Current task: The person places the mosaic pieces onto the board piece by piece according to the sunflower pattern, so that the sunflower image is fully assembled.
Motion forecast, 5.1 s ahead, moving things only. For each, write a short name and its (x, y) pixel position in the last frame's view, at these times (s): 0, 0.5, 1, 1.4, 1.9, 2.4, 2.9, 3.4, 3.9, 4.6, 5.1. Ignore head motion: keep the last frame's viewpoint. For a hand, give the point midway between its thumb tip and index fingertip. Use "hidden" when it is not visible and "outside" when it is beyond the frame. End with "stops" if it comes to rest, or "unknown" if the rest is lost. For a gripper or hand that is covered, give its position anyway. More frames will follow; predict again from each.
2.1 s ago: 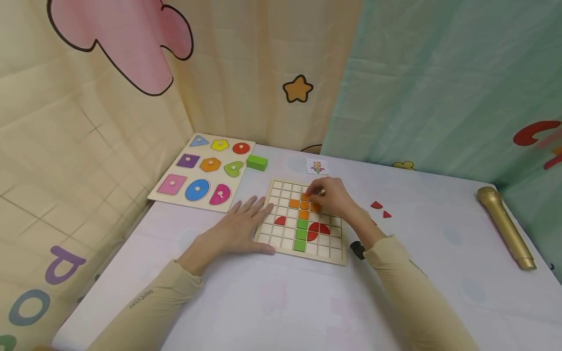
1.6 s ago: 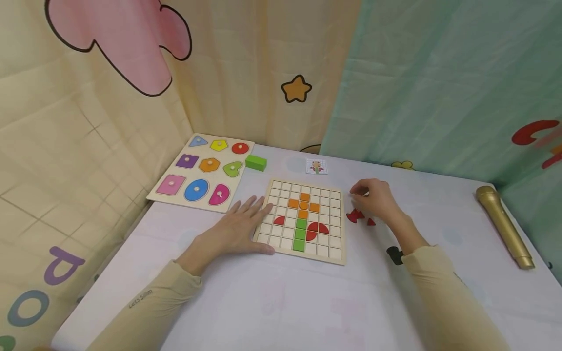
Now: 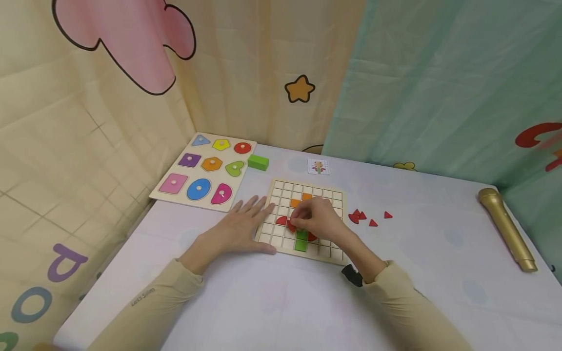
red quarter-circle mosaic piece: (354, 218) (354, 218) (354, 218) (354, 218) (352, 215) (352, 219) (353, 222) (353, 226) (350, 225) (303, 214) (292, 221)
right hand: (289, 223) (287, 232) (286, 235) (302, 222) (347, 216) (354, 221) (360, 220) (353, 222) (349, 228) (301, 213) (289, 219)

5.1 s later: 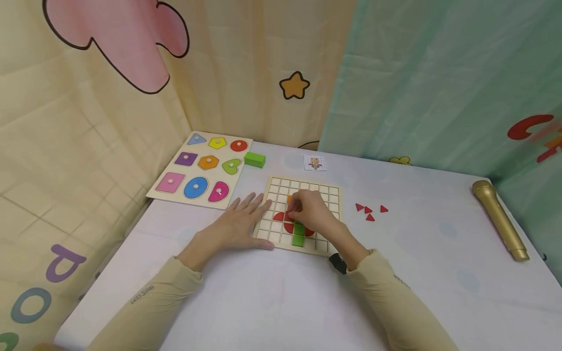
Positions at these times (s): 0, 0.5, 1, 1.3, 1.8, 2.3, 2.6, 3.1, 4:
red triangle mosaic piece: (359, 207) (359, 207) (359, 207) (359, 207) (360, 208) (356, 211) (333, 210) (312, 210) (312, 210)
right hand: (286, 216) (280, 221) (306, 210) (349, 203) (358, 211) (355, 214) (333, 211) (312, 210) (310, 211)

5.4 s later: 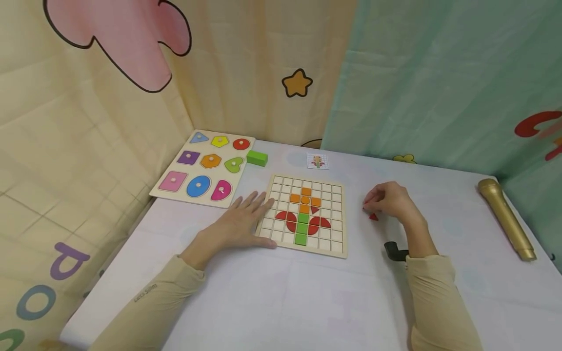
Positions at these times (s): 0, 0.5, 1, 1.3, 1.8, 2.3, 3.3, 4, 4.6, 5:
red triangle mosaic piece: (366, 207) (325, 192) (317, 193) stops
red triangle mosaic piece: (387, 208) (387, 208) (387, 208) (387, 208) (387, 207) (387, 206) (339, 192) (295, 190) stops
right hand: (364, 206) (325, 190) (315, 190) (314, 190) (356, 191) (386, 208) (338, 190) (291, 188) (300, 184) (336, 194)

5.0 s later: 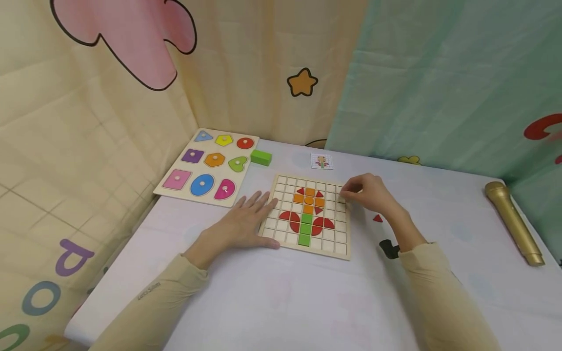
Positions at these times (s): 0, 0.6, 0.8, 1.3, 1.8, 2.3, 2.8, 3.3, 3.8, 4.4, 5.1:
red triangle mosaic piece: (378, 218) (374, 215) (369, 218) (338, 209) (299, 206) stops
right hand: (340, 195) (371, 218) (368, 219) (337, 208) (297, 205) (297, 204) (291, 209) (312, 209) (316, 227) (304, 223) (300, 214)

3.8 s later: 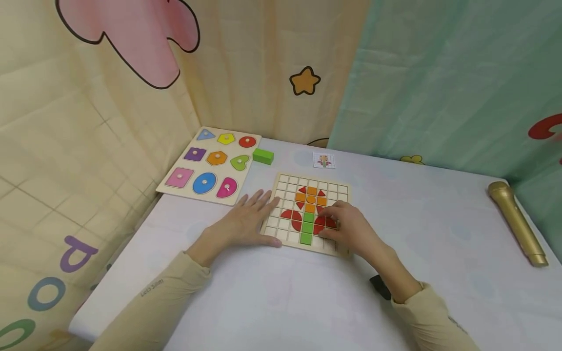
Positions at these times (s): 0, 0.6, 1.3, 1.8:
right hand: (317, 226) (305, 222) (302, 213) (333, 204)

